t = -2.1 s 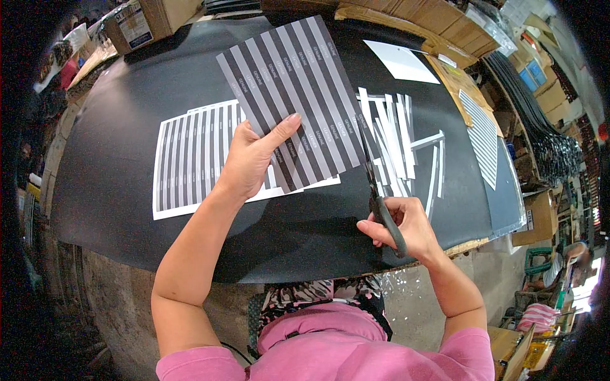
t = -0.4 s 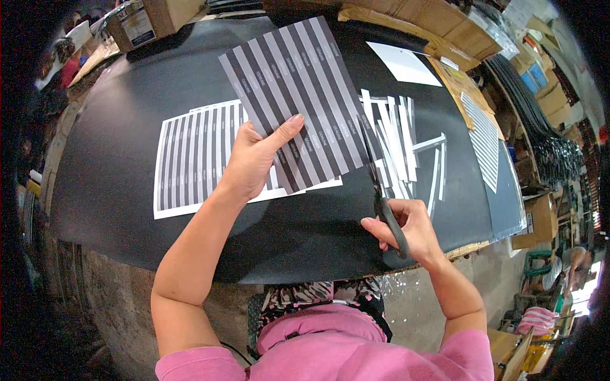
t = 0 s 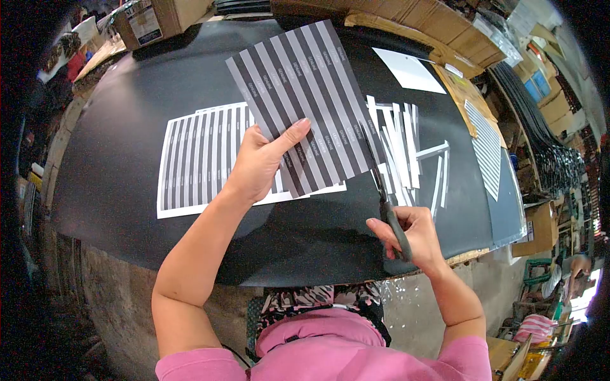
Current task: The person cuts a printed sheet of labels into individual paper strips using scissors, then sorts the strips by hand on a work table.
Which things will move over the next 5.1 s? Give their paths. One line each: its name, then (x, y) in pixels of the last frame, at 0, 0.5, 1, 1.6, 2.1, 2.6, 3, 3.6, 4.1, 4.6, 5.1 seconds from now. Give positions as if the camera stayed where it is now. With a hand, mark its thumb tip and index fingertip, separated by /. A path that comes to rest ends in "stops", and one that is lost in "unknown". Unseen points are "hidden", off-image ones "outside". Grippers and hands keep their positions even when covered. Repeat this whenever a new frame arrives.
black-handled scissors: (383, 196) (384, 197) (383, 185) (383, 187) (383, 186) (387, 175) (388, 165) (388, 166) (387, 168) (392, 158) (390, 159)
gray and black striped label sheet: (304, 107) (316, 117) (321, 124) (321, 125) (322, 126) (335, 145) (339, 147) (338, 145) (338, 145) (349, 158) (348, 157)
left hand: (303, 124)/(307, 121) (311, 131)/(314, 129) (318, 138)/(323, 138) (319, 137)/(324, 138) (320, 137)/(324, 138) (332, 155)/(335, 153) (337, 159)/(340, 156) (336, 157)/(341, 155) (335, 157)/(340, 155) (348, 172)/(351, 168) (346, 171)/(349, 168)
right hand: (369, 224)/(387, 239) (370, 224)/(386, 237) (368, 212)/(379, 224) (367, 208)/(385, 227) (366, 208)/(382, 225) (369, 204)/(373, 212) (375, 201)/(376, 206) (374, 199)/(380, 208) (373, 200)/(381, 211) (373, 182)/(372, 184) (374, 184)/(375, 190)

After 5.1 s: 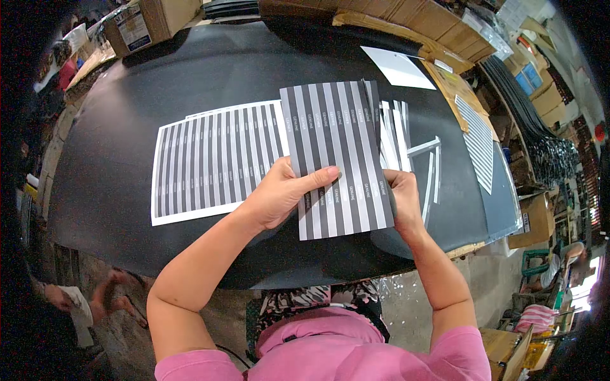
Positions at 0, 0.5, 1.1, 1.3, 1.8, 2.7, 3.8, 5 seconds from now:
black-handled scissors: (379, 158) (379, 196) (368, 205) (367, 205) (366, 205) (367, 204) (365, 188) (362, 182)
gray and black striped label sheet: (336, 158) (284, 112) (289, 116) (290, 117) (291, 119) (290, 118) (305, 131) (310, 136)
left hand: (335, 172)/(338, 169) (290, 124)/(295, 123) (294, 129)/(299, 129) (294, 129)/(299, 128) (295, 131)/(301, 132) (295, 130)/(300, 130) (312, 143)/(316, 144) (317, 153)/(316, 146)
right hand: (364, 184)/(365, 190) (364, 225)/(371, 232) (354, 240)/(367, 243) (353, 240)/(367, 244) (352, 238)/(367, 244) (354, 230)/(376, 245) (351, 214)/(366, 227) (351, 213)/(360, 224)

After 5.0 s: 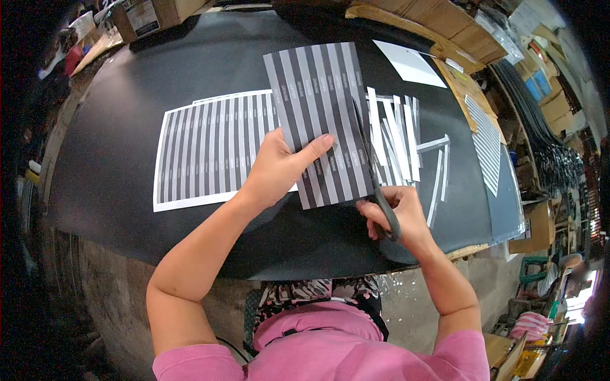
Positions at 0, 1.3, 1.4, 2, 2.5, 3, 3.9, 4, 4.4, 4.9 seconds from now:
black-handled scissors: (373, 175) (379, 161) (379, 161) (383, 155) (394, 147) (395, 147) (396, 148) (396, 148) (395, 151) (401, 180)
gray and black striped label sheet: (323, 125) (335, 141) (336, 141) (345, 152) (361, 139) (365, 145) (362, 144) (363, 144) (362, 146) (317, 99)
left hand: (330, 143)/(329, 136) (340, 152)/(346, 151) (341, 152)/(346, 151) (350, 169)/(351, 160) (343, 150)/(345, 167) (346, 155)/(346, 175) (345, 155)/(342, 175) (344, 156)/(344, 174) (346, 155)/(341, 176) (307, 112)/(314, 130)
right hand: (361, 206)/(369, 217) (366, 197)/(377, 205) (366, 197)/(377, 206) (367, 186)/(370, 190) (375, 178)/(375, 175) unknown

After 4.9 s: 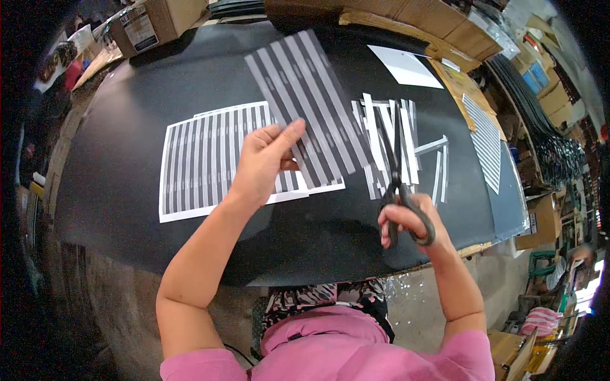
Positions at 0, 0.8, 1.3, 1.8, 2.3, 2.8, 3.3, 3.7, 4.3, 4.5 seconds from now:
black-handled scissors: (396, 183) (372, 199) (372, 199) (376, 198) (376, 197) (376, 185) (375, 187) (369, 185) (378, 172) (380, 173)
gray and black striped label sheet: (310, 109) (307, 109) (310, 110) (311, 112) (313, 113) (325, 123) (326, 126) (324, 120) (340, 143) (340, 143)
left hand: (300, 122)/(309, 139) (299, 122)/(309, 136) (300, 124)/(312, 135) (300, 125)/(312, 137) (304, 125)/(312, 140) (317, 135)/(324, 150) (317, 137)/(322, 151) (316, 139)/(321, 147) (331, 153)/(335, 167) (331, 154)/(336, 167)
right hand: (385, 208)/(385, 220) (358, 234)/(375, 241) (358, 231)/(373, 238) (362, 226)/(383, 241) (364, 226)/(385, 241) (363, 213)/(379, 228) (363, 212)/(379, 229) (360, 213)/(372, 227) (366, 207)/(368, 214) (364, 206)/(371, 215)

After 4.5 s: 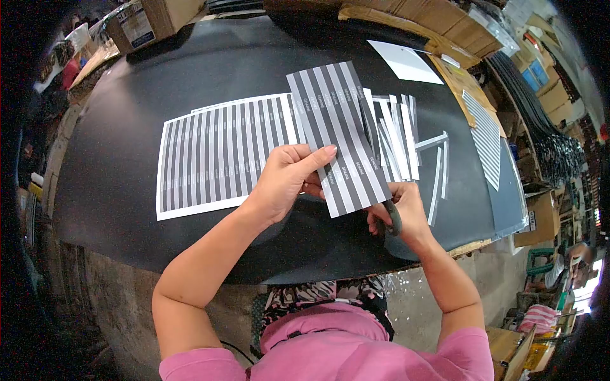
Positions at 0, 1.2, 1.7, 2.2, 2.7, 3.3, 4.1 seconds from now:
black-handled scissors: (380, 169) (378, 167) (380, 157) (377, 153) (378, 155) (375, 144) (378, 191)
gray and black striped label sheet: (340, 138) (338, 137) (348, 148) (346, 145) (347, 146) (349, 150) (289, 97)
left hand: (331, 149)/(336, 162) (329, 148)/(334, 164) (338, 156)/(344, 173) (336, 154)/(342, 170) (337, 155)/(341, 172) (340, 158)/(346, 175) (286, 108)/(296, 120)
right hand: (365, 202)/(372, 211) (368, 200)/(375, 211) (365, 190)/(367, 194) (365, 185)/(370, 193) (365, 187)/(370, 193) (361, 170)/(360, 174) (365, 222)/(376, 229)

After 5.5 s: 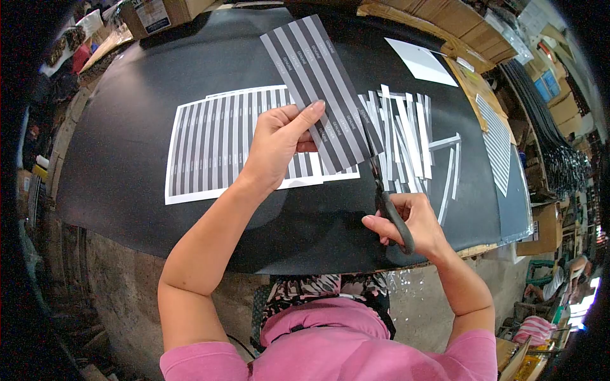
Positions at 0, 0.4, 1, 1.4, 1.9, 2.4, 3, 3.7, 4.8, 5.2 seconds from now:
black-handled scissors: (379, 186) (381, 187) (383, 189) (380, 181) (382, 172) (384, 174) (385, 164) (383, 164) (390, 159) (391, 161)
gray and black striped label sheet: (322, 93) (322, 93) (322, 95) (328, 100) (339, 110) (340, 113) (349, 124) (347, 125) (363, 137) (364, 137)
left hand: (318, 104)/(327, 120) (319, 106)/(329, 116) (319, 106)/(328, 118) (326, 110)/(333, 123) (337, 119)/(343, 135) (337, 120)/(344, 133) (347, 134)/(351, 149) (347, 132)/(352, 147) (364, 144)/(363, 162) (366, 145)/(364, 164)
right hand: (365, 222)/(382, 229) (368, 218)/(388, 230) (370, 214)/(391, 232) (371, 213)/(387, 226) (369, 202)/(383, 215) (370, 200)/(384, 216) (371, 197)/(381, 210) (371, 195)/(381, 208) (381, 193)/(385, 201) (379, 194)/(385, 204)

